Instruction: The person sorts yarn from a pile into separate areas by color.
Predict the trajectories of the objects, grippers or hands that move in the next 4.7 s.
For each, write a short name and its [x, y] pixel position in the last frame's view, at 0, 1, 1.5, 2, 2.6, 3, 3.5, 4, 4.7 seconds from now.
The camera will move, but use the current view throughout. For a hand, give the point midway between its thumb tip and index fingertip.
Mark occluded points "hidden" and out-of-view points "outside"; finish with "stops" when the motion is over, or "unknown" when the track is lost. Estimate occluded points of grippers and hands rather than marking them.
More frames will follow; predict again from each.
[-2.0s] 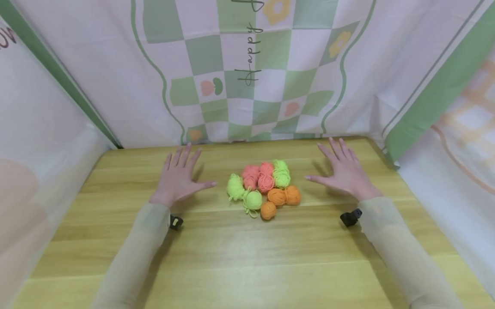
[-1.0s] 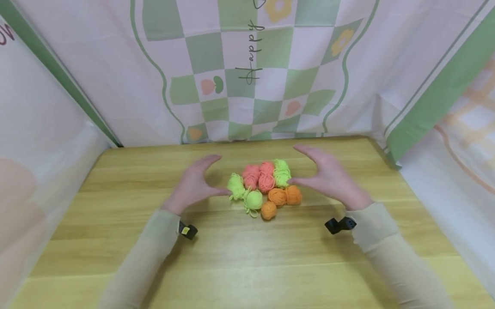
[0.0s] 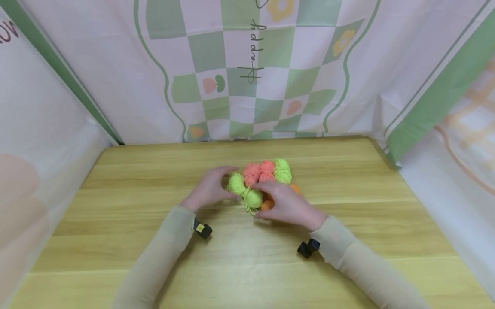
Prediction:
small lime green yarn bundle: [236, 183] [215, 180] [179, 178] [155, 179] stops
round lime green yarn ball: [253, 198] [250, 203] [250, 204] [249, 205] [249, 205] [248, 205] [248, 204] [245, 201] [219, 174]
left hand: [250, 184] [228, 181] [190, 178] [166, 179] [164, 179] [169, 172] [179, 171] [168, 174] [168, 177]
right hand: [263, 202] [257, 207] [257, 208] [256, 207] [256, 207] [255, 206] [255, 207] [254, 202] [228, 176]

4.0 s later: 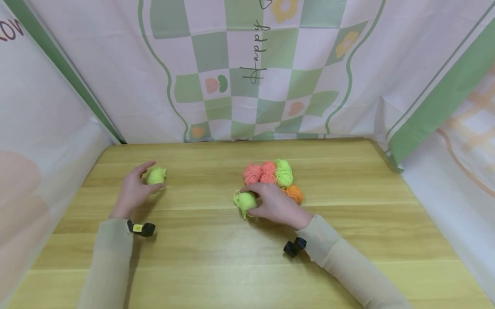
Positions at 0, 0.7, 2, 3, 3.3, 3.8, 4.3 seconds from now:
round lime green yarn ball: [246, 202] [220, 175] [189, 176] [170, 181] stops
right hand: [255, 203] [230, 176] [199, 176] [186, 176] [186, 163] [202, 145] [229, 147]

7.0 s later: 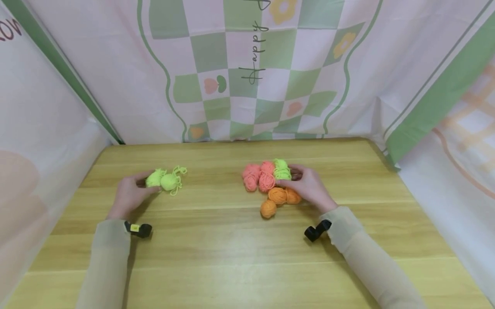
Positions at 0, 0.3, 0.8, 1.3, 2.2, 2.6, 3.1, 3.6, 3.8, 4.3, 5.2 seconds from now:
large lime green yarn skein: [282, 171] [283, 170] [283, 170] [283, 170] [286, 164] [286, 161] [281, 160] [273, 164] [269, 167] [256, 176] [220, 189]
right hand: [292, 173] [293, 172] [295, 171] [297, 172] [302, 167] [302, 164] [298, 164] [290, 168] [285, 171] [271, 180] [238, 190]

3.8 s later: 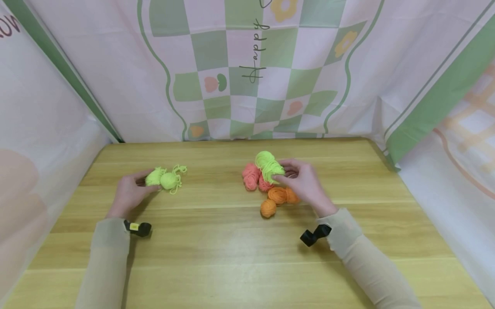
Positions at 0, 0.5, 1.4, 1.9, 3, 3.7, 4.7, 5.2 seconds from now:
large lime green yarn skein: [269, 167] [256, 175] [220, 188] [204, 188] [187, 166] [178, 170] stops
right hand: [285, 170] [271, 179] [238, 190] [222, 189] [204, 166] [196, 173] [207, 156] [217, 152]

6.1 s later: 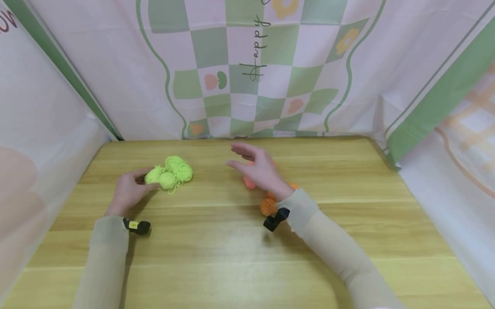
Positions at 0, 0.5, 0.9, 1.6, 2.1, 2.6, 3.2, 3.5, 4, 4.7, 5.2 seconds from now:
orange yarn skein: [286, 194] [286, 194] [286, 194] [286, 194] [285, 192] [285, 193] [285, 194] [285, 194] [285, 194] [287, 192] [296, 188]
left hand: [167, 177] [166, 177] [166, 177] [167, 177] [167, 176] [171, 168] [221, 177] [243, 186] [268, 202] [283, 211] [283, 210]
right hand: [240, 153] [258, 157] [277, 163] [294, 187] [294, 191] [294, 191] [296, 191] [296, 191] [296, 191] [297, 191] [306, 186]

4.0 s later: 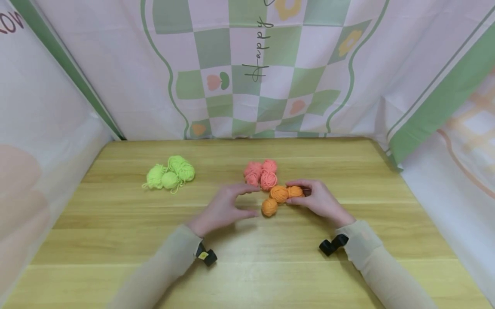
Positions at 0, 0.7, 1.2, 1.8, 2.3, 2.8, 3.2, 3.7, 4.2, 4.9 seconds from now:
orange yarn skein: [287, 194] [288, 193] [298, 188] [319, 173] [335, 162] [337, 163] [336, 167] stops
small orange yarn ball: [269, 207] [270, 208] [271, 209] [271, 209] [272, 209] [272, 210] [273, 210] [279, 209] [303, 197] [317, 185]
left hand: [270, 203] [284, 212] [285, 210] [285, 210] [286, 212] [286, 212] [287, 212] [294, 211] [317, 199] [332, 186]
right hand: [297, 192] [299, 192] [308, 187] [330, 174] [347, 162] [348, 161] [348, 164] [351, 169] stops

